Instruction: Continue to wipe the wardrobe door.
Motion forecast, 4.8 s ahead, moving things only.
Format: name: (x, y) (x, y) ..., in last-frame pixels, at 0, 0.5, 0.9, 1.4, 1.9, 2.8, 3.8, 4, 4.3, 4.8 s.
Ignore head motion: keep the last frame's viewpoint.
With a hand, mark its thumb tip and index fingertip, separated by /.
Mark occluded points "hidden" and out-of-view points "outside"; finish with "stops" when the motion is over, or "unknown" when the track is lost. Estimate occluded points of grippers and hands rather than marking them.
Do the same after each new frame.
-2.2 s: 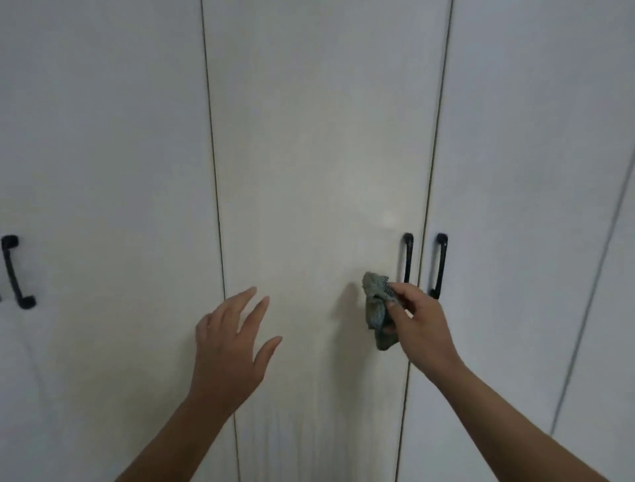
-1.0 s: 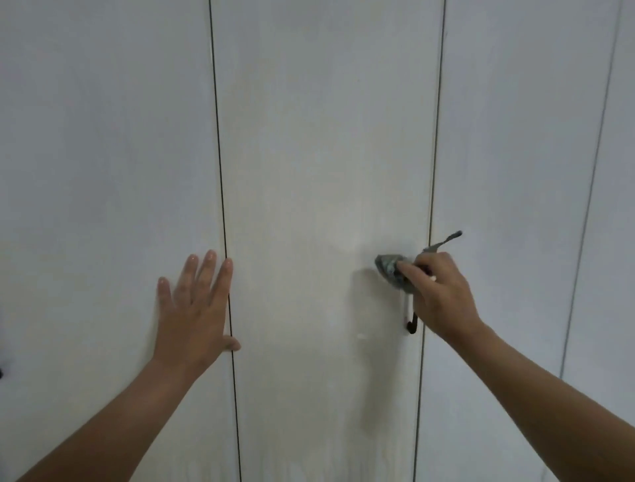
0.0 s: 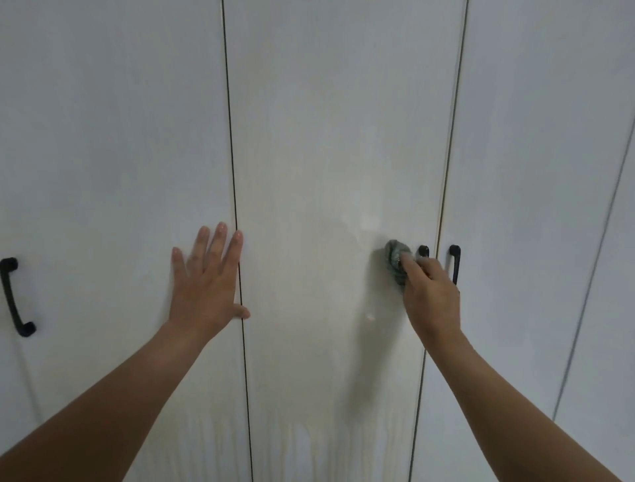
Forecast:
gray-green rag: (399, 260) (391, 285) (353, 275) (362, 233) (330, 223) (255, 252) (252, 380) (263, 305) (260, 396) (290, 302)
left hand: (251, 326)/(232, 233) (251, 323)/(233, 232) (240, 343)/(221, 256) (236, 350)/(222, 259) (239, 341)/(222, 258) (239, 341)/(221, 258) (237, 378)/(217, 304) stops
right hand: (416, 285)/(406, 261) (410, 301)/(400, 281) (367, 287)/(360, 270) (373, 252)/(367, 230) (344, 241)/(335, 217) (269, 255)/(261, 241) (253, 376)/(250, 369) (279, 299)/(269, 290) (260, 400)/(254, 394) (308, 297)/(297, 289)

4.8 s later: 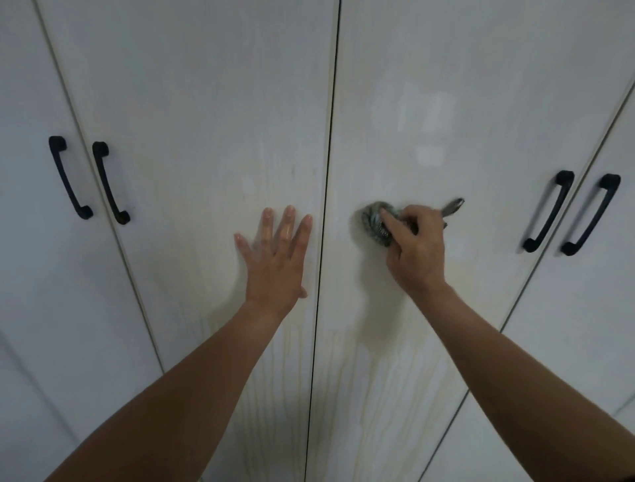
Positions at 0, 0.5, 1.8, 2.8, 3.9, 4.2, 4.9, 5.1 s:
gray-green rag: (380, 223) (387, 257) (432, 320) (509, 256) (430, 348) (419, 350) (383, 351) (377, 308)
left hand: (310, 295)/(298, 218) (309, 299)/(296, 217) (304, 304)/(299, 219) (306, 305)/(302, 219) (304, 358)/(299, 284) (306, 351)/(297, 283) stops
right hand: (403, 219)/(388, 209) (401, 243)/(398, 245) (448, 322)/(446, 320) (536, 269)/(521, 257) (444, 356)/(441, 348) (431, 360)/(428, 348) (390, 363)/(390, 352) (392, 318)/(385, 305)

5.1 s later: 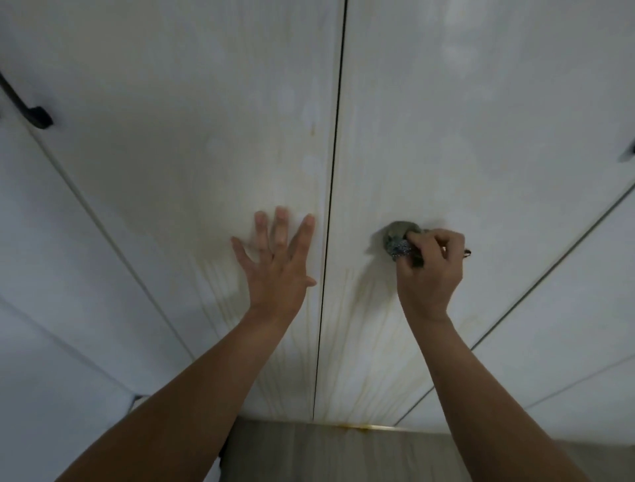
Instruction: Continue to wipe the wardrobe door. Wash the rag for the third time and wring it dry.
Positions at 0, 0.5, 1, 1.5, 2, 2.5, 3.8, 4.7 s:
gray-green rag: (402, 241) (378, 274) (332, 310) (325, 281) (422, 342) outside hidden outside
left hand: (316, 285)/(300, 214) (314, 283)/(299, 215) (316, 281)/(299, 215) (308, 267)/(300, 215) (321, 290)/(297, 232) outside unknown
right hand: (420, 252)/(413, 236) (384, 288)/(383, 275) (338, 311)/(339, 306) (339, 276)/(338, 273) (420, 343)/(418, 338) outside unknown

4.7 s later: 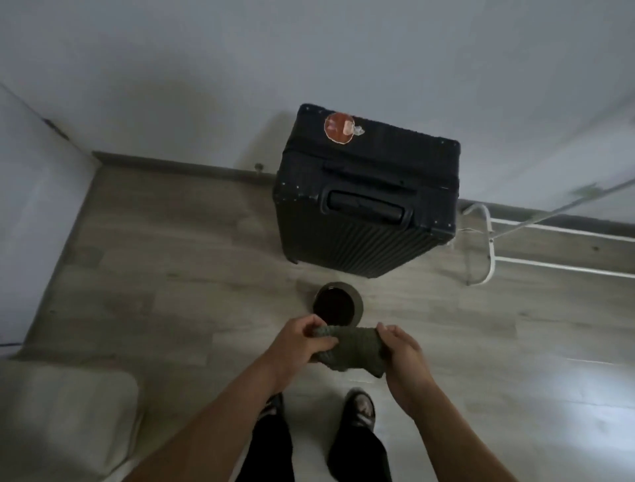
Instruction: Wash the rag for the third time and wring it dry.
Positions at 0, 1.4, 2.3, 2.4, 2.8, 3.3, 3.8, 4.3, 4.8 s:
gray-green rag: (351, 349) (332, 309) (341, 303) (339, 305) (336, 308) (338, 308) (332, 312) stops
left hand: (337, 343)/(332, 339) (316, 307)/(320, 300) (336, 304)/(334, 305) (335, 307)/(336, 305) (334, 311)/(337, 305) (333, 306)/(338, 305) (334, 316)/(339, 315) (326, 320)/(331, 316) (330, 319)/(336, 317)
right hand: (376, 326)/(372, 338) (338, 312)/(335, 306) (343, 305)/(346, 307) (338, 298)/(341, 309) (346, 290)/(334, 297) (336, 296)/(335, 305) (336, 290)/(329, 304) (339, 296)/(334, 301) (334, 303)/(328, 303)

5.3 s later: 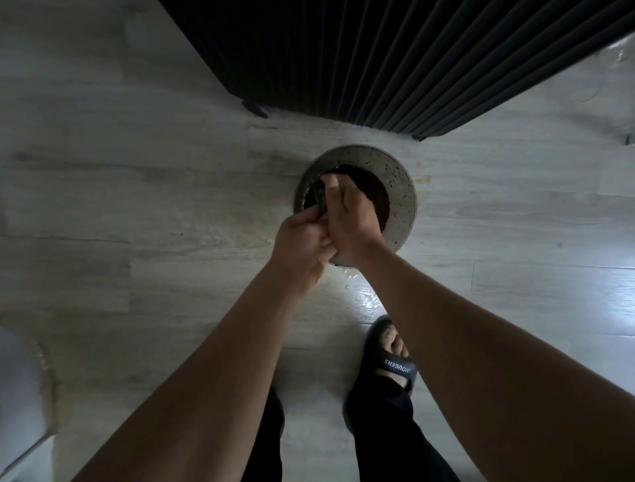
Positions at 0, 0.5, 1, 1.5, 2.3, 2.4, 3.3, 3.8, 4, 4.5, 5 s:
gray-green rag: (321, 199) (352, 213) (349, 214) (354, 201) (359, 216) (353, 238) (361, 217) hidden hidden hidden hidden
left hand: (331, 226)/(345, 212) (323, 214)/(333, 215) (338, 229)/(343, 207) (351, 214)/(357, 209) (348, 229)/(360, 218) (343, 239)/(355, 218) (291, 240)/(279, 215) unknown
right hand: (329, 175)/(319, 181) (369, 161)/(365, 182) (344, 225)/(354, 223) (355, 186)/(350, 186) (353, 175)/(345, 190) (336, 195)/(333, 189) (338, 199)/(332, 206) unknown

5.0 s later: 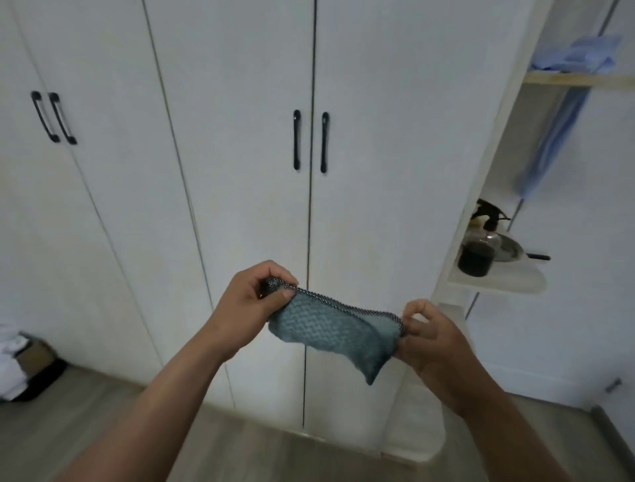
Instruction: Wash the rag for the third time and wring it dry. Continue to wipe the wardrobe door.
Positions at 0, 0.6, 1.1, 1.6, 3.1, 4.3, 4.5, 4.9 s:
gray-green rag: (335, 330) (170, 281) (102, 276) (62, 262) outside (17, 226) (23, 221) (22, 221)
left hand: (295, 294)/(300, 290) (180, 250)/(176, 234) (67, 260)/(55, 252) (19, 271)/(32, 254) outside (1, 235)/outside (1, 230)/(7, 219) (22, 230)/(13, 222)
right hand: (398, 346)/(405, 324) (165, 294)/(202, 300) (122, 269)/(135, 272) (51, 233)/(41, 242) (2, 225)/outside (37, 223)/(24, 215) (49, 220)/(33, 214) (26, 215)/(40, 204)

